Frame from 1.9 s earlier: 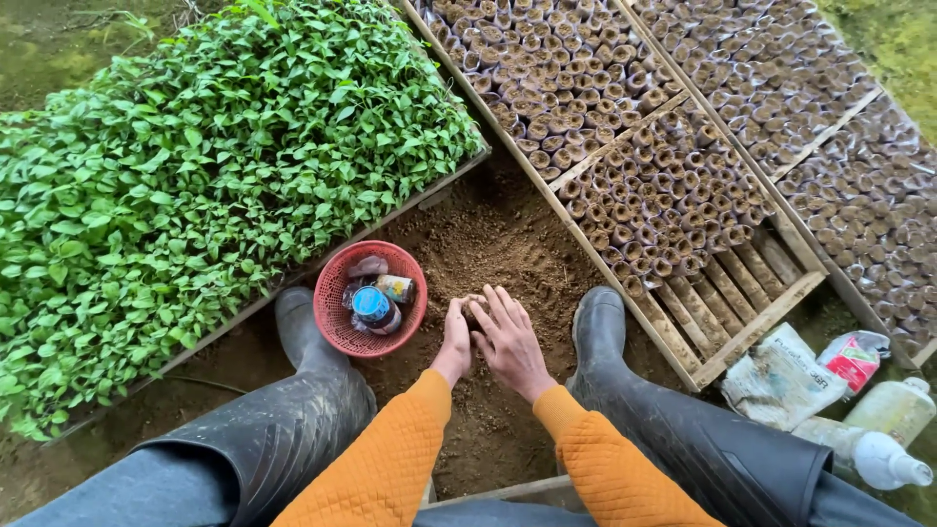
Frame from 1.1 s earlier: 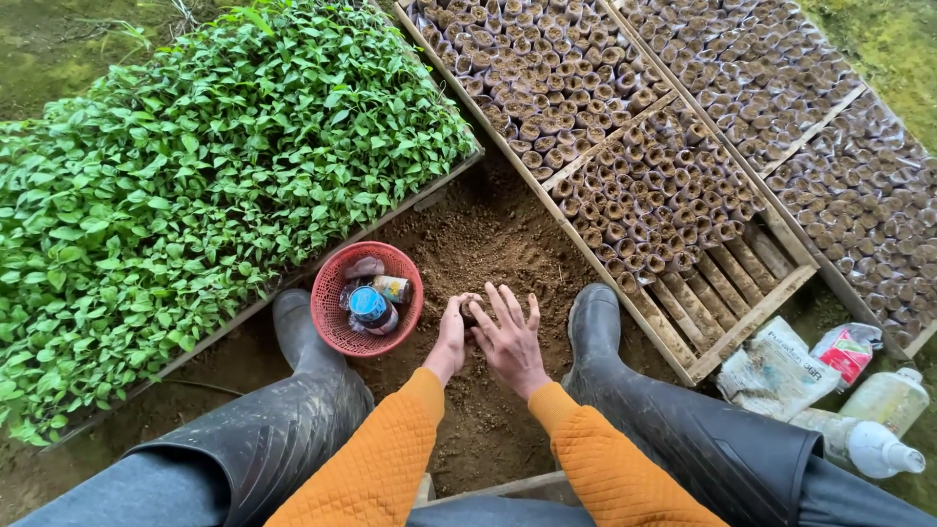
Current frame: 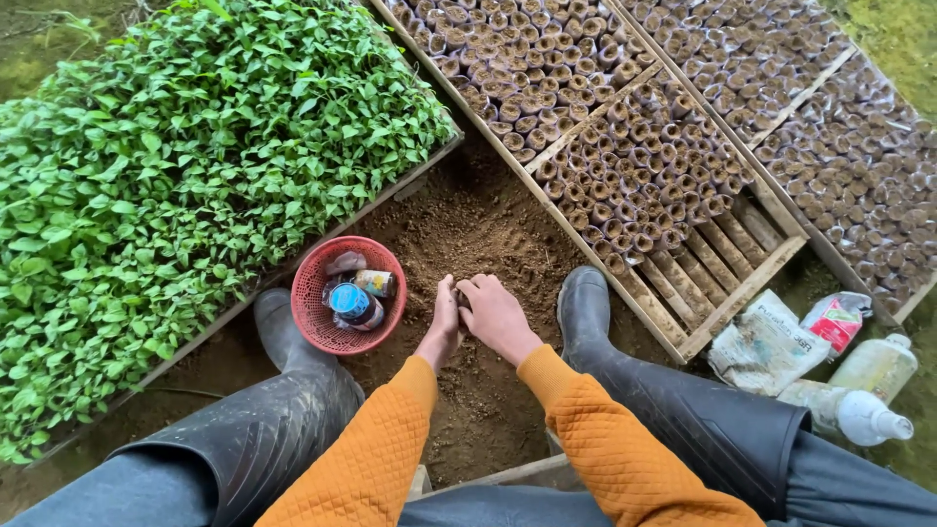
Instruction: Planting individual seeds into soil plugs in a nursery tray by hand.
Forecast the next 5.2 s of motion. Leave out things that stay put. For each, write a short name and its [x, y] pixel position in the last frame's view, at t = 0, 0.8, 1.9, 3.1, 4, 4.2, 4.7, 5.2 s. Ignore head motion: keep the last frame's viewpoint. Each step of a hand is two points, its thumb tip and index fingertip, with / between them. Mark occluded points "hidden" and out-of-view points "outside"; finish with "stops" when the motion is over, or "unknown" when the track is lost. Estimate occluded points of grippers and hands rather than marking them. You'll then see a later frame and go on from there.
small plastic soil plug sleeve: [461, 297] [658, 271] [657, 262] hidden hidden hidden hidden hidden
small plastic soil plug sleeve: hidden hidden hidden hidden [309, 242] [371, 211] [488, 226] [498, 217]
left hand: [450, 269]/[478, 289] [502, 355]/[476, 300] [500, 356]/[473, 298] [308, 277]/[309, 270] [308, 254]/[303, 257] [368, 226]/[366, 232] [475, 223]/[474, 240] [479, 211]/[479, 196]
right hand: [462, 311]/[460, 289] [643, 274]/[654, 265] [651, 263]/[657, 251] [450, 325]/[462, 295] [464, 277]/[465, 268] [452, 242]/[448, 227] [500, 224]/[499, 217] [509, 213]/[507, 210]

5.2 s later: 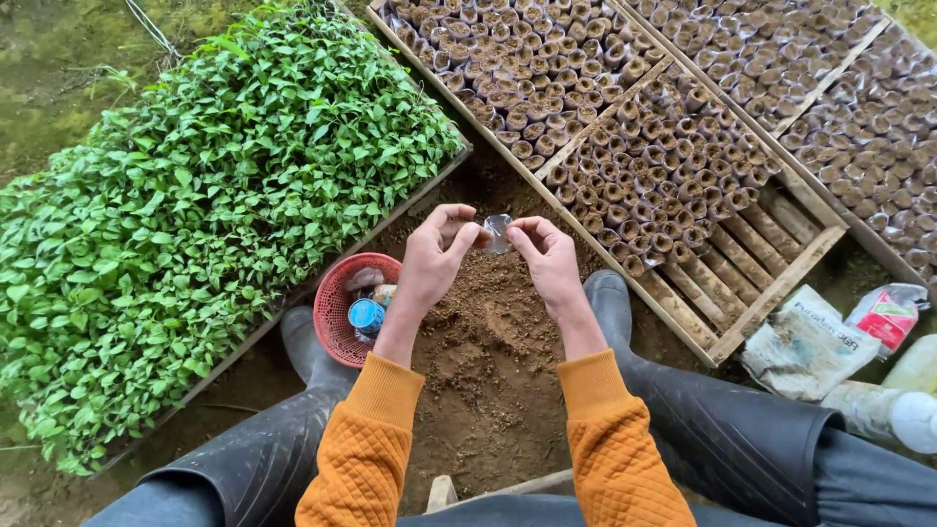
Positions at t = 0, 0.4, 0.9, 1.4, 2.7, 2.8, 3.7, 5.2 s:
small plastic soil plug sleeve: [496, 233] [487, 234] [482, 232] [472, 238] [411, 249] [412, 250] [474, 323] [463, 319]
left hand: [476, 228]/[476, 213] [480, 234]/[460, 204] [487, 243]/[456, 199] [478, 239]/[446, 203] [437, 275]/[441, 267] [437, 275]/[442, 268] [487, 353]/[481, 345] [478, 357]/[475, 341]
right hand: [508, 228]/[506, 225] [495, 238]/[494, 237] [492, 237]/[491, 235] [475, 245]/[477, 230] [428, 341]/[422, 305] [441, 345]/[433, 319] [498, 306]/[494, 299] [470, 318]/[466, 304]

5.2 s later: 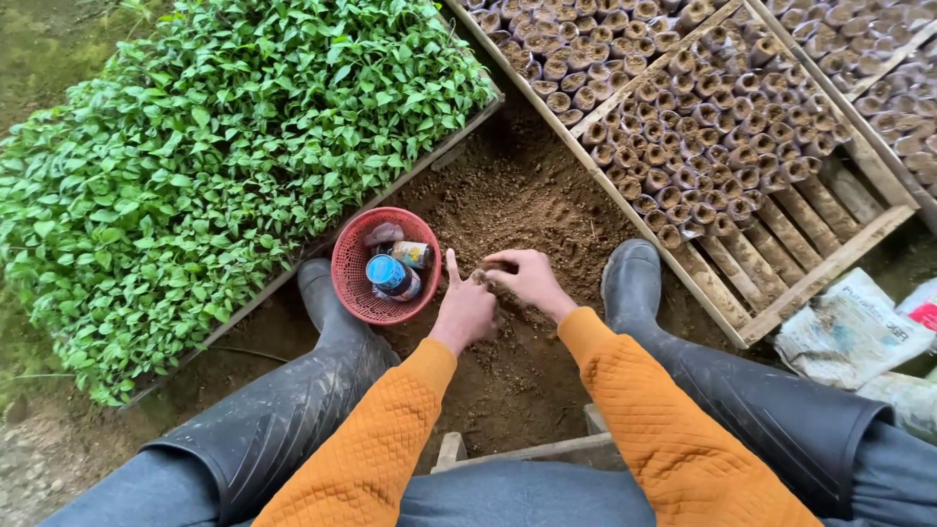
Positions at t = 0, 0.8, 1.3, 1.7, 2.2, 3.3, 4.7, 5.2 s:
left hand: [493, 318]/[491, 301] [491, 322]/[484, 307] [491, 315]/[486, 304] [496, 320]/[502, 292] [495, 318]/[497, 296] [493, 249]/[509, 251] [479, 247]/[488, 252] [483, 250]/[494, 254]
right hand: [488, 278]/[484, 263] [516, 266]/[508, 231] [501, 301]/[496, 298] [495, 292]/[486, 268] [515, 295]/[489, 271] [495, 282]/[495, 270] [502, 263]/[497, 256] [503, 275]/[487, 263]

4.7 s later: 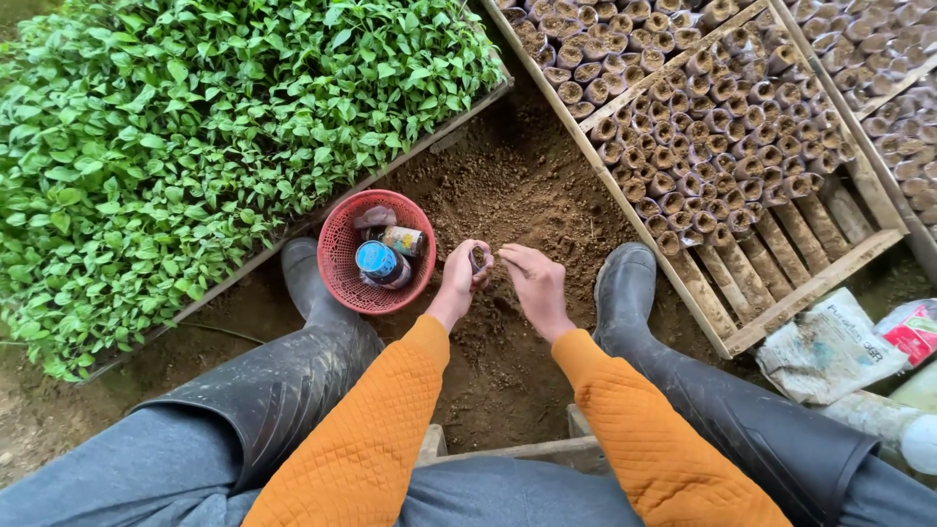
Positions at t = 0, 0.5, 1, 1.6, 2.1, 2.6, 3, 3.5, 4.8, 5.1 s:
right hand: [503, 262]/[499, 255] [505, 275]/[489, 261] [495, 280]/[494, 266] [499, 270]/[491, 256] [506, 267]/[486, 263] [501, 278]/[489, 273] [526, 227]/[539, 200] [495, 293]/[487, 279] [479, 278]/[478, 273] [506, 271]/[483, 261]

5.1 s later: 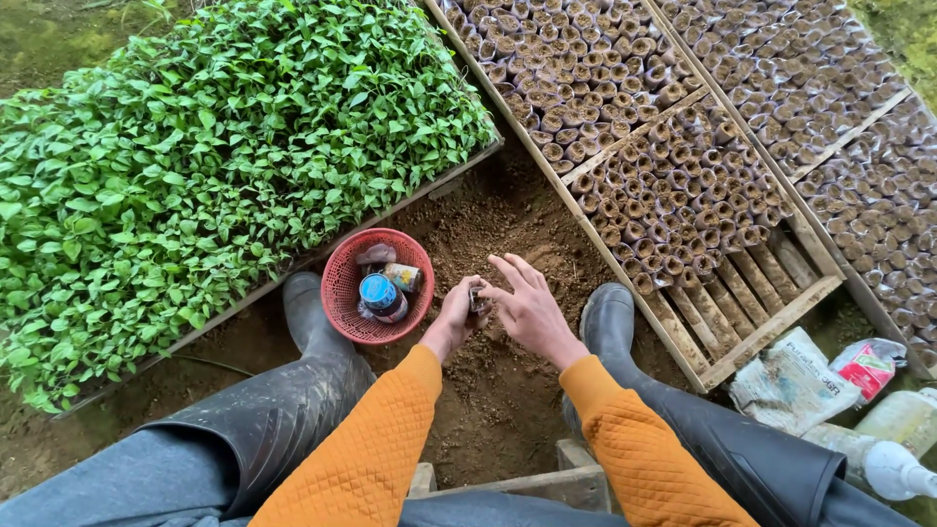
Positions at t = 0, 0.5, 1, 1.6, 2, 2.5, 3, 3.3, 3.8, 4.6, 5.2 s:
small plastic soil plug sleeve: [477, 300] [481, 303] [475, 298] [482, 301] [483, 302] [479, 295] [477, 300] [474, 303] [472, 302] [440, 248] [462, 271]
left hand: [479, 273]/[490, 288] [485, 284]/[493, 299] [477, 280]/[488, 289] [488, 281]/[491, 297] [488, 282]/[491, 298] [483, 279]/[485, 295] [481, 280]/[486, 297] [480, 281]/[489, 296] [477, 280]/[483, 295] [440, 226]/[452, 236] [466, 247]/[477, 260]
right hand: [501, 302]/[481, 291] [488, 311]/[490, 305] [496, 301]/[484, 294] [488, 298]/[488, 293] [501, 290]/[492, 289] [489, 311]/[475, 306] [489, 306]/[477, 301] [498, 303]/[479, 289] [491, 302]/[473, 303] [448, 331]/[444, 302] [500, 314]/[491, 312]

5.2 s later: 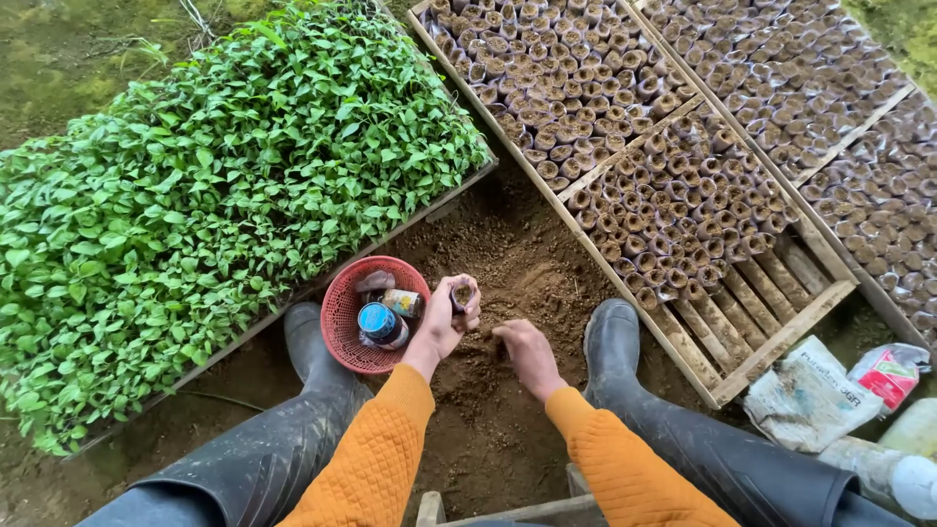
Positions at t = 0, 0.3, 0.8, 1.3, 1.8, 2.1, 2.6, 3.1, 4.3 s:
small plastic soil plug sleeve: [461, 297] [478, 317] [491, 318] [494, 315] [487, 312] [485, 315] [488, 316] [467, 301] [476, 308]
left hand: [465, 273]/[476, 285] [479, 295]/[489, 306] [494, 298]/[505, 310] [494, 294]/[506, 306] [490, 292]/[500, 306] [490, 294]/[498, 305] [491, 295]/[495, 309] [466, 278]/[477, 291] [479, 286]/[485, 302]
right hand: [503, 336]/[494, 335] [498, 308]/[493, 302] [511, 328]/[494, 317] [494, 329]/[495, 314] [532, 303]/[532, 295] [502, 324]/[485, 304] [499, 325]/[486, 317] [509, 341]/[534, 316] [470, 317]/[475, 295]

